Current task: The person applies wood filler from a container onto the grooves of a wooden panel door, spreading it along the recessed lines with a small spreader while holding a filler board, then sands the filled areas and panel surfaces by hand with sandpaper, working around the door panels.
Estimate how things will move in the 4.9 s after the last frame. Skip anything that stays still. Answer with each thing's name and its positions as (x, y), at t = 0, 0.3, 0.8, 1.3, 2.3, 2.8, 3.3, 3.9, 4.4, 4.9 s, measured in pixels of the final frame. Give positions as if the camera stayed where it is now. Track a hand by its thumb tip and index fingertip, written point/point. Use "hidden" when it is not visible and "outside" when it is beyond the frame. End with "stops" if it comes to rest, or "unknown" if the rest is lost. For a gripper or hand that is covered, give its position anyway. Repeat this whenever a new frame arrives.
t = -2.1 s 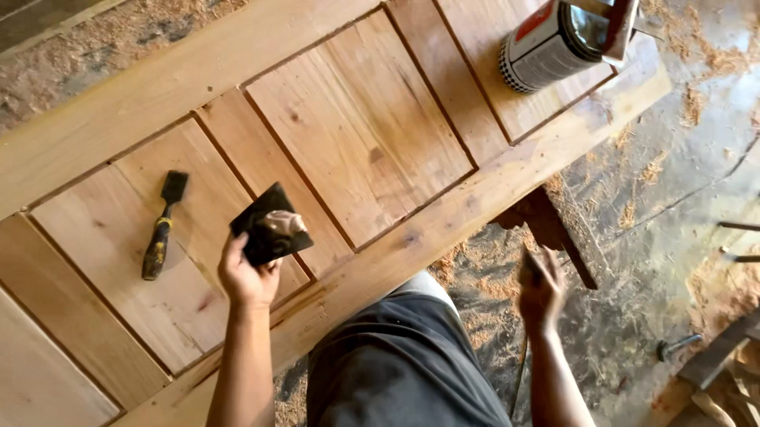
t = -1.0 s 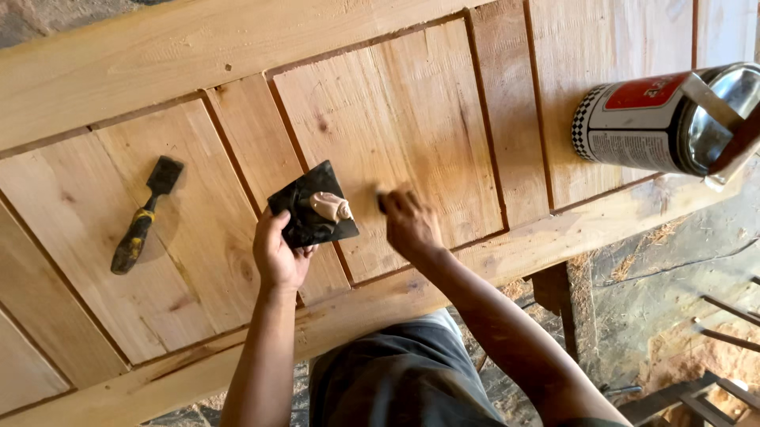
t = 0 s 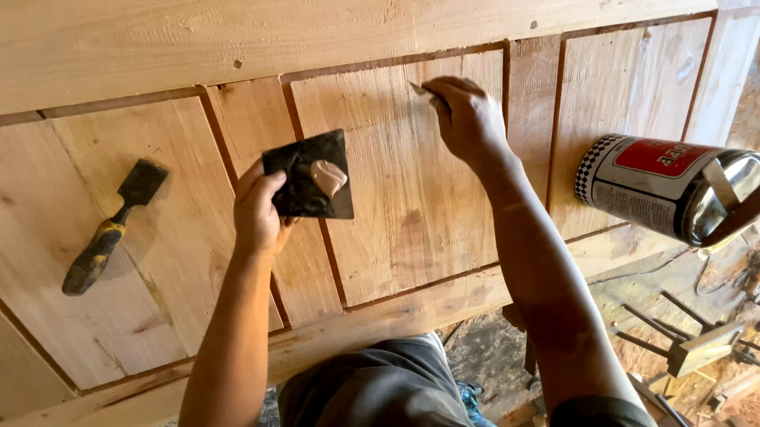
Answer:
black square filler board with putty: (308, 176) (312, 208) (330, 208) (341, 209) (297, 240) (287, 240) (300, 250) (288, 266) (251, 316) (248, 330)
small black flat spreader: (423, 91) (406, 125) (392, 97) (447, 121) (358, 153) (338, 134) (496, 157) (431, 194) (359, 276) (348, 286)
left hand: (278, 178)/(290, 164) (283, 208)/(295, 193) (302, 208)/(313, 192) (313, 208)/(326, 191) (266, 247)/(277, 229) (254, 246)/(267, 231) (267, 253)/(282, 234) (252, 278)/(269, 258) (216, 330)/(231, 311) (213, 342)/(229, 320)
right hand: (429, 91)/(424, 89) (409, 114)/(400, 114) (413, 96)/(397, 93) (457, 107)/(447, 104) (357, 139)/(343, 134) (344, 128)/(321, 122) (489, 158)/(486, 154) (434, 193)/(434, 192) (361, 288)/(351, 272) (361, 284)/(350, 273)

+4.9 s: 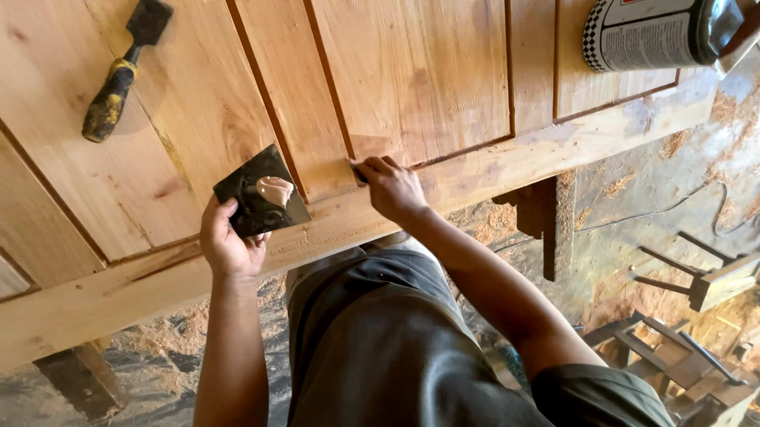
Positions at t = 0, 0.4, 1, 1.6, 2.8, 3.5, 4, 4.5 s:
black square filler board with putty: (262, 193) (269, 198) (272, 192) (287, 191) (265, 234) (264, 260) (260, 264) (237, 269)
small black flat spreader: (359, 173) (375, 156) (380, 192) (427, 115) (337, 258) (353, 204) (339, 213) (318, 230)
left hand: (229, 201)/(243, 183) (236, 203)/(251, 187) (240, 194)/(256, 177) (253, 188)/(272, 169) (249, 244)/(255, 232) (240, 267)/(249, 251) (240, 270)/(248, 257) (214, 276)/(220, 262)
right hand: (372, 171)/(359, 160) (379, 167)/(364, 157) (388, 192)/(381, 184) (412, 131)/(404, 123) (357, 235)/(338, 247) (362, 202)/(351, 197) (344, 211)/(327, 209) (332, 232)/(311, 227)

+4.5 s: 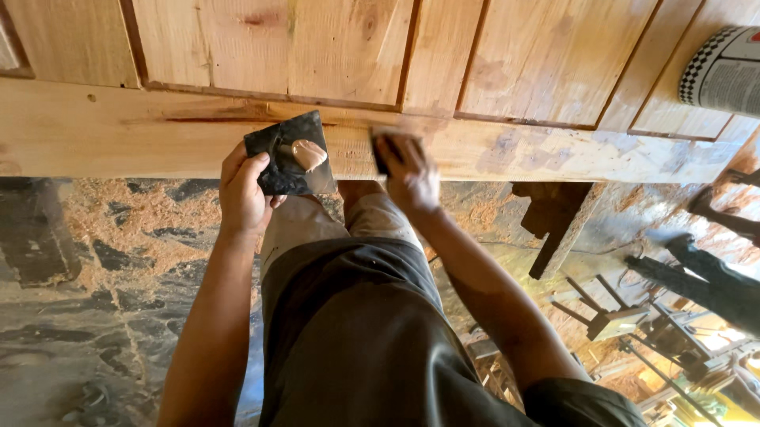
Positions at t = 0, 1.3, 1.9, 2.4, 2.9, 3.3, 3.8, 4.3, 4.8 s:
black square filler board with putty: (291, 157) (275, 158) (282, 158) (283, 162) (293, 165) (294, 166) (300, 163) (311, 162) (330, 184)
small black flat spreader: (384, 149) (367, 177) (329, 160) (418, 178) (423, 186) (449, 163) (427, 190) (440, 173) (374, 174)
left hand: (262, 154)/(273, 141) (244, 161)/(260, 145) (253, 159)/(271, 145) (255, 161)/(274, 147) (265, 164)/(280, 146) (266, 164)/(282, 151) (273, 161)/(290, 145) (286, 159)/(301, 148) (304, 183)/(315, 176)
right hand: (397, 157)/(379, 143) (371, 181)/(357, 165) (338, 189)/(333, 162) (414, 183)/(409, 171) (420, 184)/(418, 172) (442, 175)/(441, 166) (431, 186)/(420, 175) (436, 180)/(434, 169) (386, 172)/(374, 160)

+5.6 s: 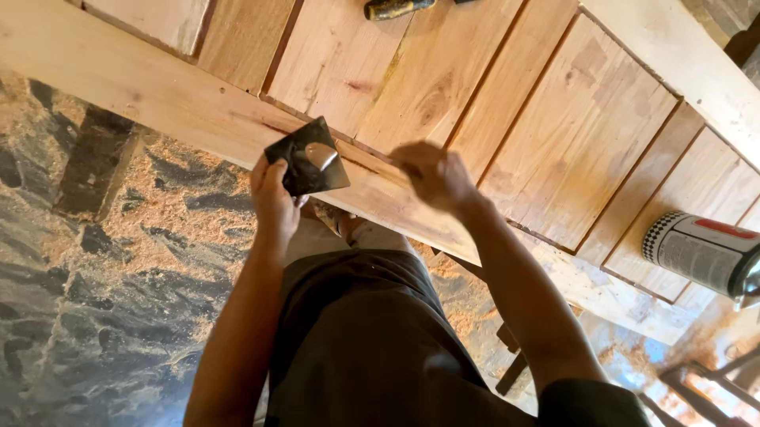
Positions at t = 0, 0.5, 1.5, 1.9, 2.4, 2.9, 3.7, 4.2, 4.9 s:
black square filler board with putty: (306, 159) (401, 43) (387, 103) (387, 103) (393, 104) (395, 109) (396, 104) (396, 106) (337, 116)
small black flat spreader: (405, 167) (450, 150) (541, 192) (544, 182) (468, 139) (471, 154) (465, 123) (462, 121) (420, 127)
chisel with black and yellow handle: (410, 5) (410, 5) (550, 84) (556, 121) stops
left hand: (286, 161)/(292, 150) (395, 11)/(411, 16) (525, 109)/(527, 88) (471, 104)/(475, 83) (364, 102)/(375, 58) (368, 92)/(403, 64) (371, 99)/(400, 68) (375, 94)/(401, 70) (323, 118)/(327, 112)
right hand: (394, 161)/(382, 159) (448, 143)/(450, 137) (543, 198)/(551, 190) (546, 187)/(549, 177) (469, 138)/(465, 131) (471, 151)/(468, 146) (465, 114)/(464, 115) (463, 113)/(464, 115) (420, 118)/(421, 106)

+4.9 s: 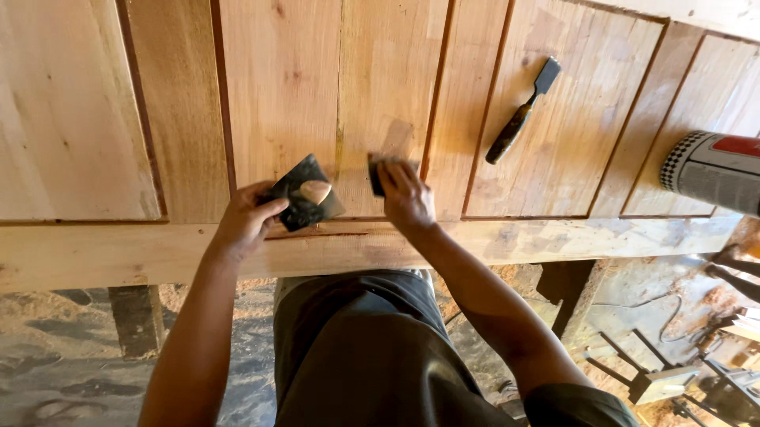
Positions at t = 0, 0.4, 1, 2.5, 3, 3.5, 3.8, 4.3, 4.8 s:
black square filler board with putty: (303, 195) (312, 209) (306, 200) (334, 164) (281, 146) (303, 155) (299, 162) (304, 162) (295, 173)
small black flat spreader: (384, 173) (376, 167) (400, 140) (368, 192) outside (359, 7) (363, 34) (353, 75) (372, 101)
left hand: (292, 199)/(294, 188) (282, 194)/(300, 188) (277, 185)/(295, 182) (313, 141)/(323, 148) (258, 142)/(266, 140) (281, 156)/(292, 155) (277, 167)/(288, 162) (281, 167)/(291, 164) (274, 180)/(282, 173)
right hand: (380, 165)/(377, 153) (390, 150)/(375, 145) (395, 150)/(383, 146) (383, 181)/(348, 196) outside outside (374, 22)/(348, 26) (375, 82)/(347, 87) (382, 101)/(354, 111)

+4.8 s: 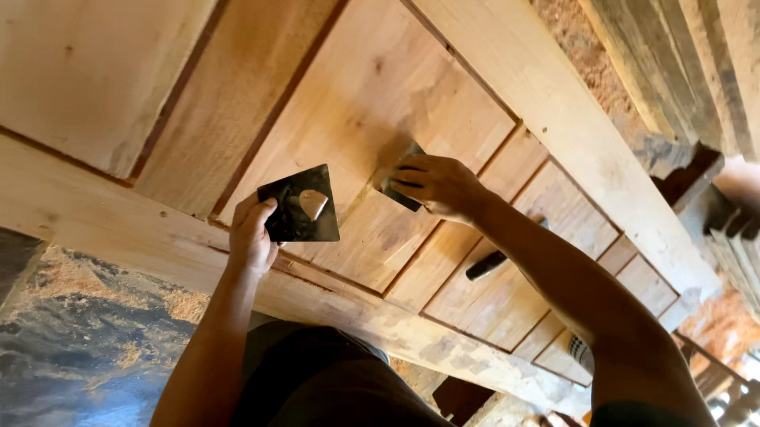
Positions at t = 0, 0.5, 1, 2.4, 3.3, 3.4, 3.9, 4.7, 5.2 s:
black square filler board with putty: (299, 206) (308, 204) (318, 199) (253, 249) (237, 270) (236, 271) (244, 264) (256, 249) (264, 240)
small black flat spreader: (401, 181) (377, 197) (418, 104) (355, 223) (350, 253) (350, 225) (379, 196) (369, 236) (350, 289)
left hand: (272, 201)/(283, 199) (279, 198)/(290, 195) (292, 191)/(303, 192) (224, 248)/(235, 245) (208, 273)/(222, 265) (207, 273)/(219, 266) (213, 264)/(226, 257) (224, 245)/(240, 238) (232, 234)/(246, 232)
right hand: (409, 185)/(382, 181) (392, 206)/(374, 201) (438, 105)/(415, 98) (372, 217)/(364, 211) (355, 249)/(335, 243) (353, 237)/(334, 229) (384, 218)/(374, 199) (381, 247)/(375, 233) (364, 288)/(353, 272)

